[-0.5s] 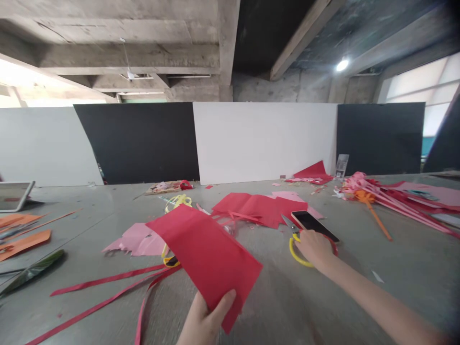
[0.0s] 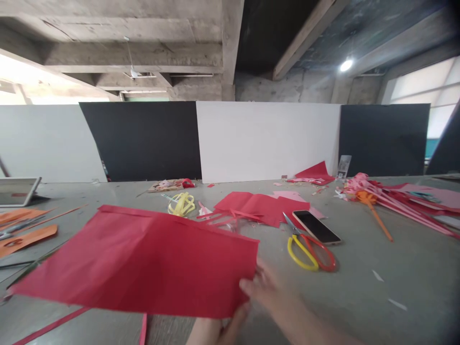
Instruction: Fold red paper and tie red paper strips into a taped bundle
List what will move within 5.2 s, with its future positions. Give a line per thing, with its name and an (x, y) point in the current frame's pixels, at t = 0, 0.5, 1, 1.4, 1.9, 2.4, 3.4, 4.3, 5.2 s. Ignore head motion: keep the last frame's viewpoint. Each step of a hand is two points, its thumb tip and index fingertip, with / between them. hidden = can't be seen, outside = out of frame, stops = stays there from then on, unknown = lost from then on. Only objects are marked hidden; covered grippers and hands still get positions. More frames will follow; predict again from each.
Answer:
long red paper sheet: (147, 264) (303, 278) (291, 305) (289, 300) (289, 300) (280, 296) (281, 298) (283, 304) (284, 302)
left hand: (245, 298)/(244, 281) (219, 286)/(227, 279) (262, 339)/(269, 302) (266, 338)/(272, 307) (256, 303)/(261, 288) (259, 310)/(254, 271) (257, 305)/(256, 274) (253, 300)/(258, 275) (252, 300)/(257, 272)
right hand: (241, 285)/(232, 260) (293, 221)/(287, 218) (265, 266)/(256, 257) (267, 259)/(252, 240) (273, 253)/(266, 245) (279, 255)/(275, 261) (282, 257)/(276, 259) (288, 265)/(282, 264) (285, 261)/(285, 263)

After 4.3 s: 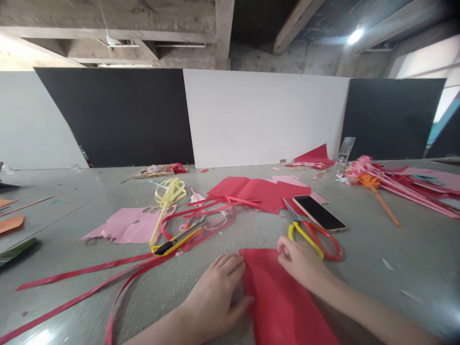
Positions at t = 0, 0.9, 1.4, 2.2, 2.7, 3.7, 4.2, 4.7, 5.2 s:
long red paper sheet: (283, 301) (285, 299) (283, 296) (283, 297) (280, 295) (282, 288) (283, 294) (285, 284) (285, 291)
left hand: (250, 299)/(255, 270) (249, 300)/(255, 267) (247, 296)/(252, 261) (246, 291)/(254, 273) (245, 289)/(253, 269) (250, 292)/(255, 280) (250, 292)/(255, 280) (252, 292)/(255, 272) (250, 293)/(255, 279)
right hand: (288, 256)/(282, 255) (285, 252)/(285, 254) (283, 255)/(283, 255) (287, 260)/(281, 262) (285, 256)/(281, 259) (283, 252)/(276, 249) (290, 263)/(284, 265) (283, 251)/(280, 253) (288, 255)/(281, 257)

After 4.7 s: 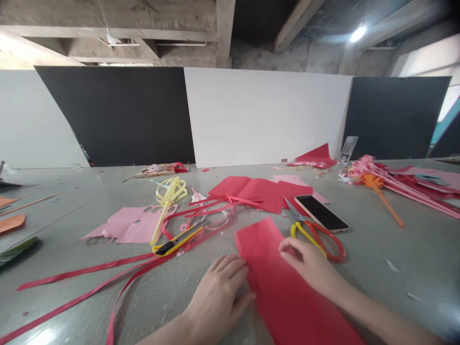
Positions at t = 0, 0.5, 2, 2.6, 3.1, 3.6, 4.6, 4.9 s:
left hand: (254, 293)/(257, 273) (253, 294)/(257, 279) (259, 293)/(258, 285) (254, 294)/(257, 284) (253, 293)/(259, 281) (253, 296)/(257, 277) (253, 294)/(258, 282) (256, 290)/(259, 284)
right hand: (286, 251)/(282, 253) (290, 256)/(283, 257) (287, 248)/(284, 251) (292, 257)/(285, 258) (294, 261)/(289, 263) (288, 253)/(284, 255) (288, 253)/(284, 256) (292, 259)/(285, 261)

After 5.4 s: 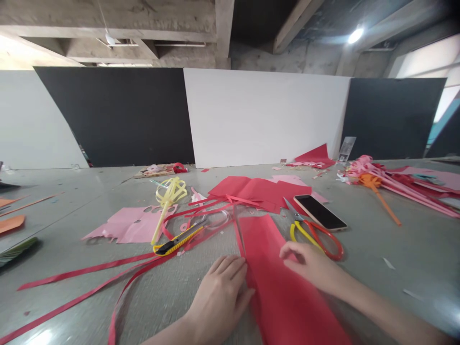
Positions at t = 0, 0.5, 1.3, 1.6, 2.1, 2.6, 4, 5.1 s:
long red paper sheet: (280, 282) (282, 282) (282, 283) (285, 277) (290, 283) (289, 284) (296, 290) (297, 288)
left hand: (250, 290)/(256, 272) (255, 291)/(258, 290) (253, 292)/(257, 288) (253, 291)/(264, 284) (247, 294)/(266, 291) (246, 296)/(267, 291) (250, 301)/(274, 299) (253, 302)/(272, 297)
right hand: (288, 260)/(283, 260) (293, 263)/(284, 266) (295, 267)/(288, 270) (291, 250)/(285, 253) (293, 254)/(287, 255) (302, 267)/(292, 266) (313, 272)/(308, 276) (316, 278)/(306, 276)

